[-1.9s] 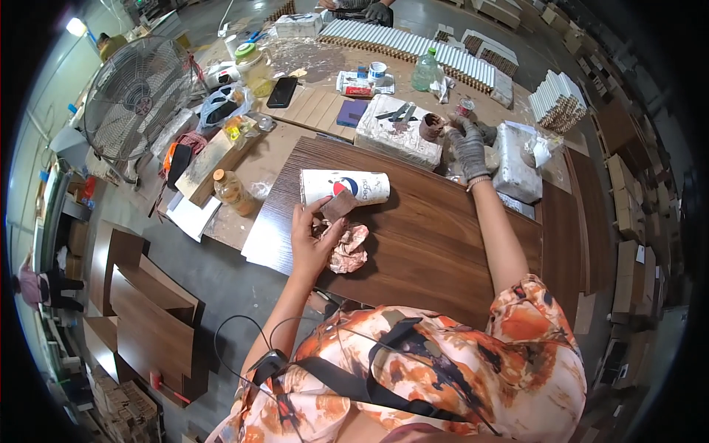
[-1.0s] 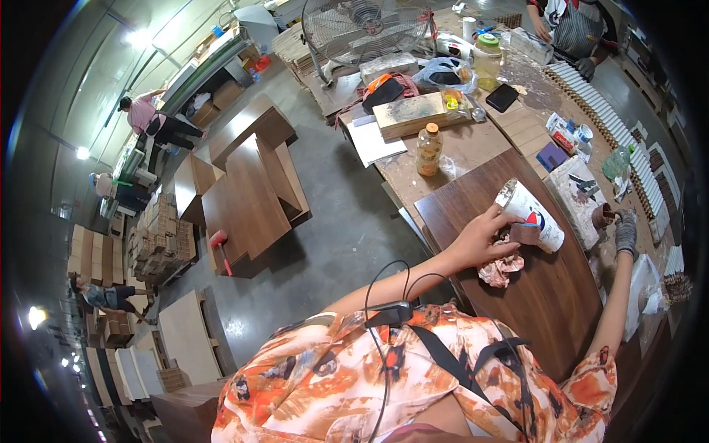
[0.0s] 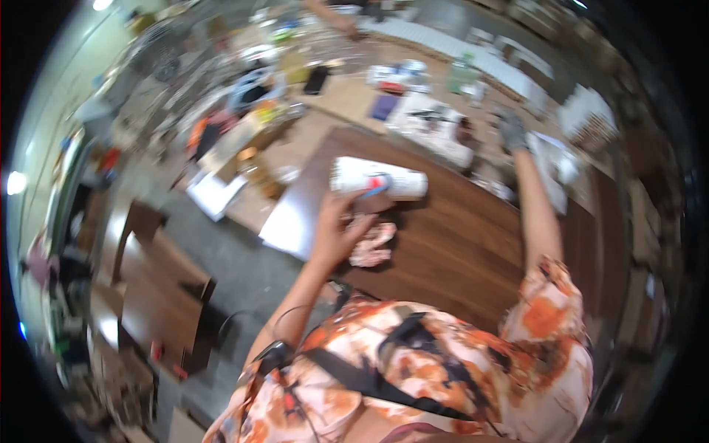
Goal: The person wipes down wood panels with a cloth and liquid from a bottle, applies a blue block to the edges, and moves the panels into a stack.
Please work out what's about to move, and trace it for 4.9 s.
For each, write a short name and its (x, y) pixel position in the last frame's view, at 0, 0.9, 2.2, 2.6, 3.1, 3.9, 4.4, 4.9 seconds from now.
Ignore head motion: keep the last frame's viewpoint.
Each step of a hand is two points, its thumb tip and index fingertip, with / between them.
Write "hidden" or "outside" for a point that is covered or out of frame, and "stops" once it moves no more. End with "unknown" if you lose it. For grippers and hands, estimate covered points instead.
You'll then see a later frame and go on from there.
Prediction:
white Pepsi paper cup: (379, 179) (364, 186) (365, 184) (367, 184) (368, 185) (369, 186) (365, 187) (361, 188)
blue block: (373, 200) (362, 201) (366, 203) (367, 204) (367, 204) (367, 205) (364, 204) (350, 206)
thin brown-stained spatula: hidden (413, 178) (401, 208) (398, 209) (398, 208) (401, 204) (471, 140) hidden
left hand: (370, 218)/(364, 193) (361, 218)/(349, 197) (363, 220)/(353, 195) (363, 220)/(354, 196) unknown
right hand: (494, 117)/(493, 114) (442, 177)/(435, 177) (420, 221)/(422, 219) (416, 207)/(416, 211) (420, 205)/(419, 207) (421, 201)/(420, 204) (478, 149)/(476, 151) (425, 172)/(432, 148)

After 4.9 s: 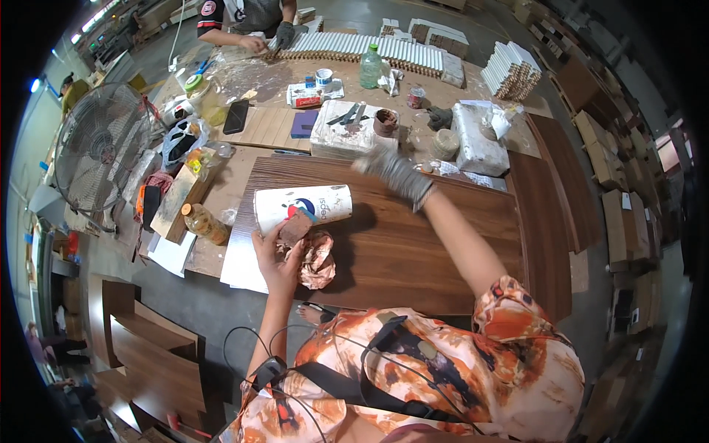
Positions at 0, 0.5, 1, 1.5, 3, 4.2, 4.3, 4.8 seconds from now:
white Pepsi paper cup: (304, 206) (435, 113) (390, 114) stops
blue block: (296, 227) (304, 222) (318, 223) (350, 213) hidden (223, 267) (226, 268) (229, 260)
crumpled orange and white cloth: (315, 260) (315, 260) (315, 260) (315, 260) (370, 268) (267, 235) (260, 237) (264, 245)
dark brown wood panel: (371, 238) (371, 238) (371, 238) (371, 238) (372, 242) (330, 225) stops
left hand: (300, 244)/(285, 224) (306, 239)/(291, 218) (316, 243)/(307, 218) (342, 230)/(334, 211) (363, 286)/(361, 252) (301, 268)/(288, 245) (292, 265)/(279, 236) (295, 269)/(287, 238)
right hand: (362, 173)/(366, 146) (442, 115)/(467, 103) (388, 110)/(403, 78) (358, 230)/(345, 214) (455, 167)/(457, 161) (232, 276)/(222, 261) (232, 276)/(226, 261) (234, 268)/(230, 255)

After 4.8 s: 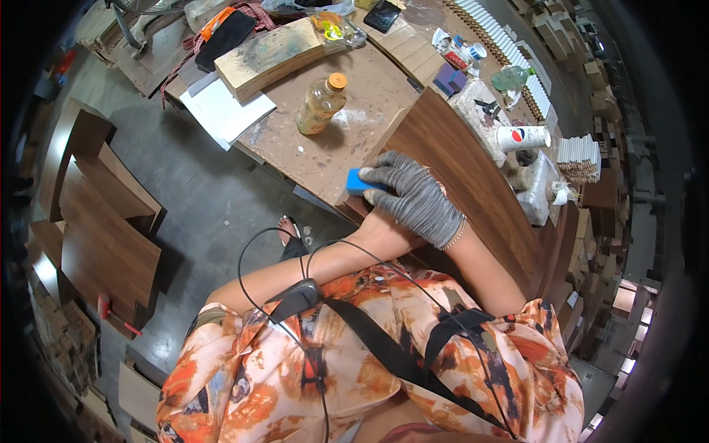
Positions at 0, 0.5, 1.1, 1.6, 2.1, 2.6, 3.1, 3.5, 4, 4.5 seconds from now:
blue block: (364, 182) (416, 111) (430, 78) (466, 79) (470, 101) (465, 96) (466, 93) (470, 92) (463, 86) (468, 101)
crumpled orange and white cloth: (427, 194) (418, 199) (413, 199) (418, 198) (421, 109) (397, 116) (335, 192) (342, 173) (316, 228) (319, 204)
left hand: (430, 231)/(438, 196) (425, 237)/(441, 204) (424, 237)/(439, 203) (426, 234)/(442, 202) (421, 126)/(438, 102) (400, 134)/(405, 110) (342, 221)/(351, 189) (350, 198)/(351, 171) (322, 240)/(317, 224) (326, 222)/(322, 175)
right hand: (371, 197)/(367, 175) (415, 120)/(415, 108) (430, 81)/(433, 76) (465, 82)/(464, 77) (475, 104)/(472, 96) (474, 101)/(468, 91) (473, 99)/(469, 91) (480, 97)/(473, 83) (471, 90)/(466, 80) (477, 94)/(474, 92)

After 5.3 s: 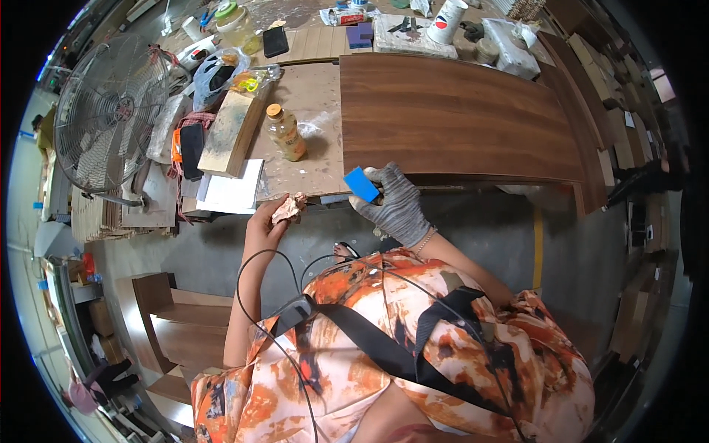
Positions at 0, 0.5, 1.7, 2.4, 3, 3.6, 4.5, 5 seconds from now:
blue block: (361, 185) (370, 182) (464, 128) (450, 117) (451, 125) (463, 127) (406, 180) (441, 177)
crumpled orange and white cloth: (288, 208) (285, 210) (316, 180) (373, 171) (377, 176) (363, 172) (290, 206) (300, 205)
left hand: (285, 223)/(286, 199) (281, 221)/(283, 202) (306, 197)/(321, 172) (365, 180)/(381, 161) (371, 190)/(392, 169) (353, 186)/(373, 164) (280, 220)/(288, 193) (291, 220)/(301, 192)
right hand: (354, 201)/(368, 175) (358, 195)/(375, 172) (469, 131)/(468, 128) (454, 120)/(455, 115) (456, 129)/(458, 123) (466, 129)/(463, 121) (394, 191)/(414, 170) (431, 184)/(452, 170)

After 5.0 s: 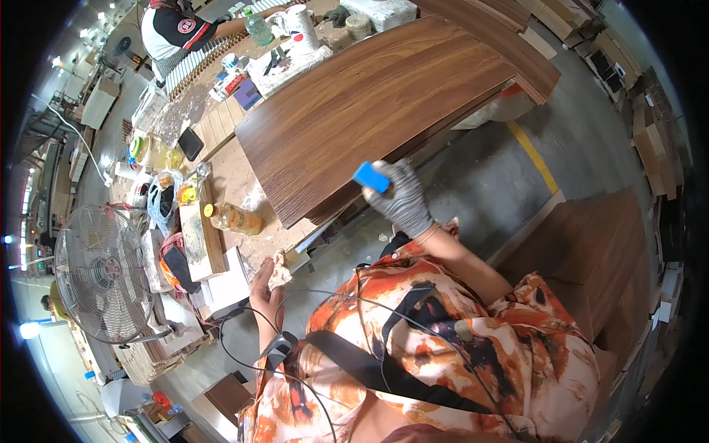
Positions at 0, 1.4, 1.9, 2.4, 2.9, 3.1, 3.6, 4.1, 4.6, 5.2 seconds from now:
blue block: (372, 178) (513, 103) (543, 93) (548, 89) (571, 145) (578, 155) (523, 46) (498, 40) stops
crumpled orange and white cloth: (278, 271) (254, 220) (287, 220) (348, 126) (511, 80) (512, 80) (484, 98) (462, 112) (405, 153) (323, 207)
left hand: (278, 287)/(272, 261) (264, 256)/(242, 219) (292, 247)/(270, 204) (348, 136)/(341, 106) (513, 100)/(523, 79) (513, 98)/(525, 80) (495, 112)/(496, 94) (474, 128)/(474, 107) (413, 175)/(412, 138) (341, 217)/(336, 195)
right hand: (368, 191)/(378, 166) (508, 108)/(519, 97) (538, 96)/(546, 90) (546, 94)/(551, 90) (573, 149)/(576, 143) (579, 159)/(581, 153) (530, 49)/(524, 43) (503, 41)/(496, 43) stops

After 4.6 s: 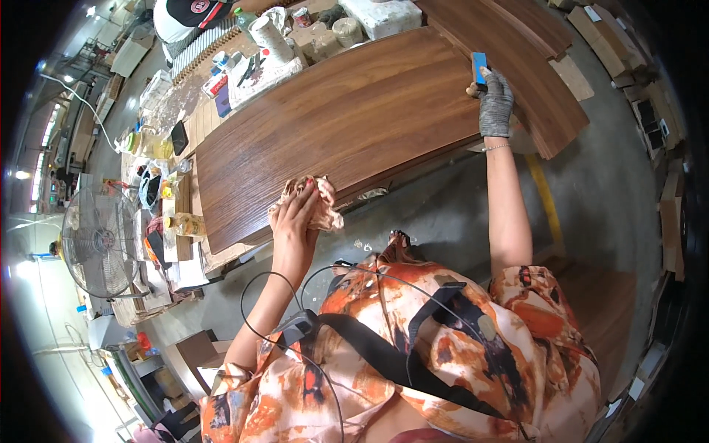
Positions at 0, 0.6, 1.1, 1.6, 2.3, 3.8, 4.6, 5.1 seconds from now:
blue block: (479, 70) (481, 69) (494, 70) (492, 67) (480, 68) (490, 71) (493, 71) (524, 85)
crumpled orange and white cloth: (308, 204) (241, 236) (284, 223) (201, 268) (155, 241) (355, 164) (287, 204) (420, 141)
dark brown wood panel: (338, 127) (338, 127) (338, 127) (338, 127) (337, 125) (325, 137) (317, 138) (339, 124)
left hand: (315, 224)/(316, 190) (254, 247)/(255, 227) (300, 241)/(292, 208) (208, 277)/(194, 261) (160, 254)/(149, 239) (354, 188)/(369, 157) (287, 234)/(301, 206) (412, 165)/(438, 144)
right hand: (486, 69)/(481, 71) (487, 70)/(480, 70) (499, 72)/(493, 71) (500, 71)/(494, 71) (486, 68)/(479, 72) (493, 71)/(489, 72) (500, 71)/(494, 74) (537, 92)/(521, 85)

